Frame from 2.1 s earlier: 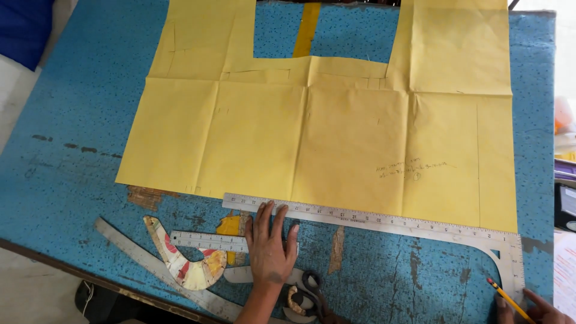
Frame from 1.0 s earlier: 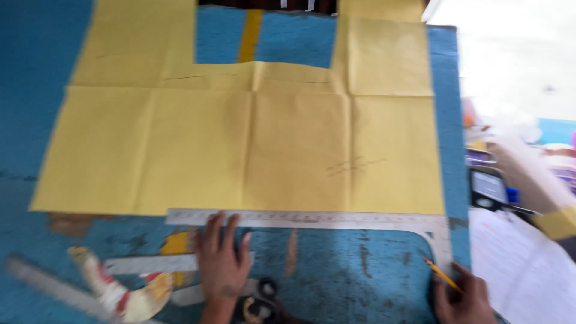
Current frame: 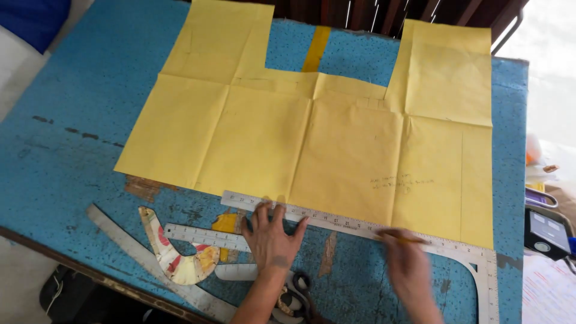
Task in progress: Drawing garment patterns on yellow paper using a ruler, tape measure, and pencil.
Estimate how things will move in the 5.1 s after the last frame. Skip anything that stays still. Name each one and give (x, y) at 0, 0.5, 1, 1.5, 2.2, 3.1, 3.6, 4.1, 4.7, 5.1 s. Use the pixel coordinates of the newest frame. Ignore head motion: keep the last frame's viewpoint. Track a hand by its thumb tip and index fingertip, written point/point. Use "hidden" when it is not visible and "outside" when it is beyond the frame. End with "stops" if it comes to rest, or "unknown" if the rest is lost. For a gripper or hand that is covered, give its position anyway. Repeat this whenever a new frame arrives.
metal L-square ruler: (378, 231) (381, 236) (372, 232) (377, 236) (346, 226) (272, 217) (268, 210) (251, 205) (260, 207) (261, 207)
yellow pencil: (407, 239) (316, 205) outside outside outside (385, 321) (378, 315) (372, 314) (364, 313) (367, 315)
black tailor's scissors: (300, 297) (300, 297) (300, 297) (300, 297) (272, 292) (214, 274) stops
left hand: (307, 220)/(285, 209) (304, 221)/(283, 211) (305, 224)/(282, 213) (282, 222)/(277, 205) (268, 305)/(279, 284) (193, 210)/(192, 194) (179, 201)/(184, 188) (178, 201)/(183, 186) (182, 204)/(186, 187) (182, 204)/(186, 187)
right hand: (386, 238)/(377, 236) (308, 206)/(306, 204) (569, 286)/(564, 276) outside outside (361, 312)/(385, 302) (356, 301)/(376, 294) unknown

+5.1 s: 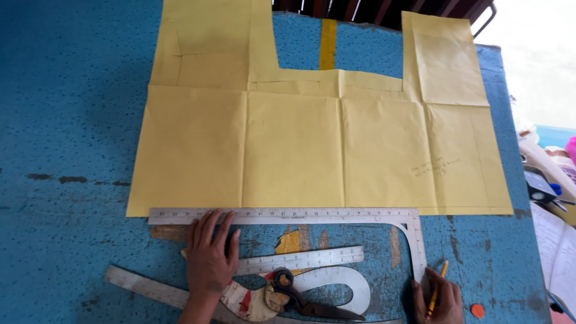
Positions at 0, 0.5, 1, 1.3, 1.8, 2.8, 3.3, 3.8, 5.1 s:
metal L-square ruler: (315, 216) (317, 216) (313, 216) (323, 216) (317, 216) (327, 214) (325, 216) (325, 216) (357, 217)
yellow pencil: (437, 288) (418, 243) (430, 253) (432, 254) (431, 254) (435, 254) (369, 230) (263, 194) (473, 265)
left hand: (236, 235)/(233, 215) (236, 235)/(233, 215) (235, 235)/(232, 216) (236, 233)/(233, 215) (238, 234)/(236, 215) (240, 234)/(236, 213) (240, 231)/(238, 212) (247, 219)/(239, 214) (285, 225)/(276, 214)
right hand: (412, 283)/(430, 269) (402, 251)/(410, 232) (410, 255)/(423, 238) (408, 254)/(423, 238) (411, 255)/(424, 238) (411, 252)/(427, 238) (361, 224)/(355, 208) (254, 198)/(252, 208) (447, 269)/(461, 252)

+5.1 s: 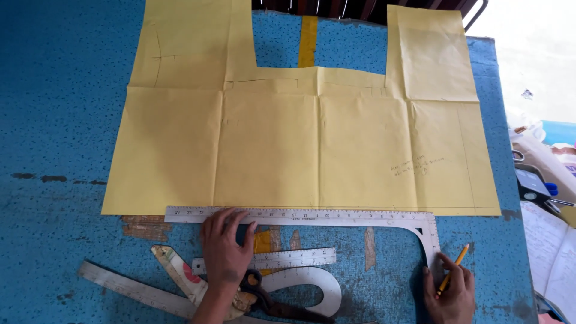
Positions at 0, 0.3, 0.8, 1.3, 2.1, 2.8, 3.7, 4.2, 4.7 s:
metal L-square ruler: (331, 218) (348, 216) (349, 217) (351, 217) (349, 217) (352, 216) (365, 138) (459, 146) (542, 127)
yellow pencil: (453, 269) (468, 264) (472, 264) (472, 259) (409, 215) (469, 281) (543, 228) outside (443, 291)
left hand: (254, 225)/(246, 214) (275, 228)/(268, 216) (279, 229)/(272, 217) (280, 230)/(273, 217) (279, 231)/(270, 218) (283, 231)/(273, 216) (322, 200)/(303, 144) unknown
right hand: (426, 273)/(442, 256) (443, 267)/(456, 250) (445, 267)/(459, 250) (452, 264)/(460, 243) (405, 215)/(390, 218) (444, 282)/(464, 269) (511, 229)/(549, 217) outside (428, 295)/(426, 288)

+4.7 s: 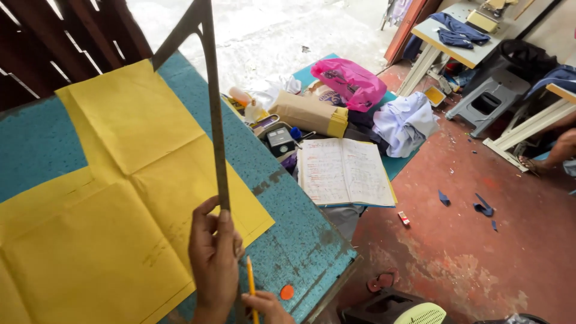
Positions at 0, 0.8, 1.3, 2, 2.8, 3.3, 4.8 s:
metal L-square ruler: (216, 112) (257, 138) (202, 134) (206, 129) (201, 126) (207, 121) (80, 186)
yellow pencil: (252, 290) (302, 202) (255, 174) (259, 209) (269, 202) (288, 184) (276, 299)
yellow pattern paper: (81, 234) (117, 211) (106, 214) (43, 286) (47, 277) stops
left hand: (226, 213)/(229, 200) (194, 250)/(168, 238) (186, 260)/(167, 252) (197, 257)/(174, 245) (191, 307)/(180, 294) outside (106, 255)/(104, 246)
right hand: (237, 309)/(239, 301) (294, 210)/(292, 197) (257, 180)/(250, 168) (260, 217)/(254, 202) (264, 210)/(264, 198) (280, 195)/(289, 174) (239, 323)/(243, 303)

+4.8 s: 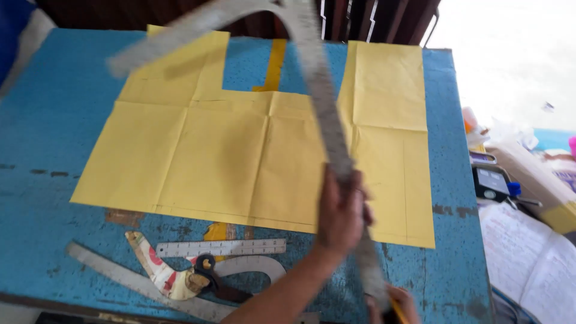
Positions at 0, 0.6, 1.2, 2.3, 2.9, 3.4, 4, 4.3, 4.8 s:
metal L-square ruler: (326, 112) (277, 202) (231, 203) (232, 218) (231, 219) (230, 218) (258, 224) (282, 215) (259, 216)
yellow pencil: (397, 310) (380, 242) (339, 172) (337, 166) (335, 162) (335, 192) (403, 220) (436, 225) (436, 230)
left hand: (358, 174)/(354, 166) (206, 225)/(216, 208) (245, 200)/(248, 177) (315, 202)/(319, 161) (316, 202)/(319, 161) (317, 205)/(319, 161) (352, 216)/(355, 169) (386, 212)/(388, 165) (361, 214)/(363, 166)
right hand: (353, 294)/(364, 284) (377, 242)/(379, 232) (336, 172)/(338, 162) (334, 168)/(332, 156) (331, 163)/(332, 150) (330, 194)/(326, 189) (400, 217)/(402, 202) (433, 222)/(428, 208) (435, 228)/(430, 212)

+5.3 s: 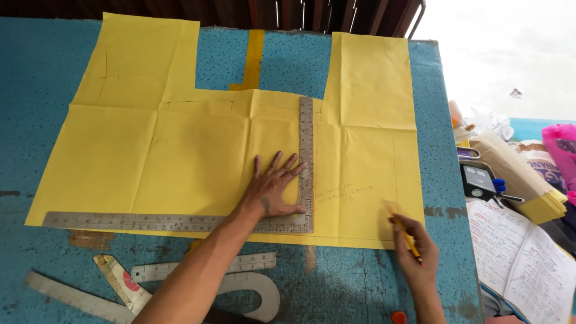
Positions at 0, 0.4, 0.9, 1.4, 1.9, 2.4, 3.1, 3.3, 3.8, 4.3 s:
yellow pencil: (405, 236) (361, 226) (385, 219) (385, 223) (386, 214) (333, 142) (332, 138) (331, 137) (329, 138) (334, 135)
right hand: (393, 228)/(392, 218) (354, 221)/(349, 213) (385, 210)/(377, 202) (384, 212)/(377, 203) (382, 207)/(381, 198) (326, 140)/(325, 134) (326, 133)/(323, 128) (326, 133)/(322, 128) (324, 134)/(320, 128) (328, 131)/(321, 128)

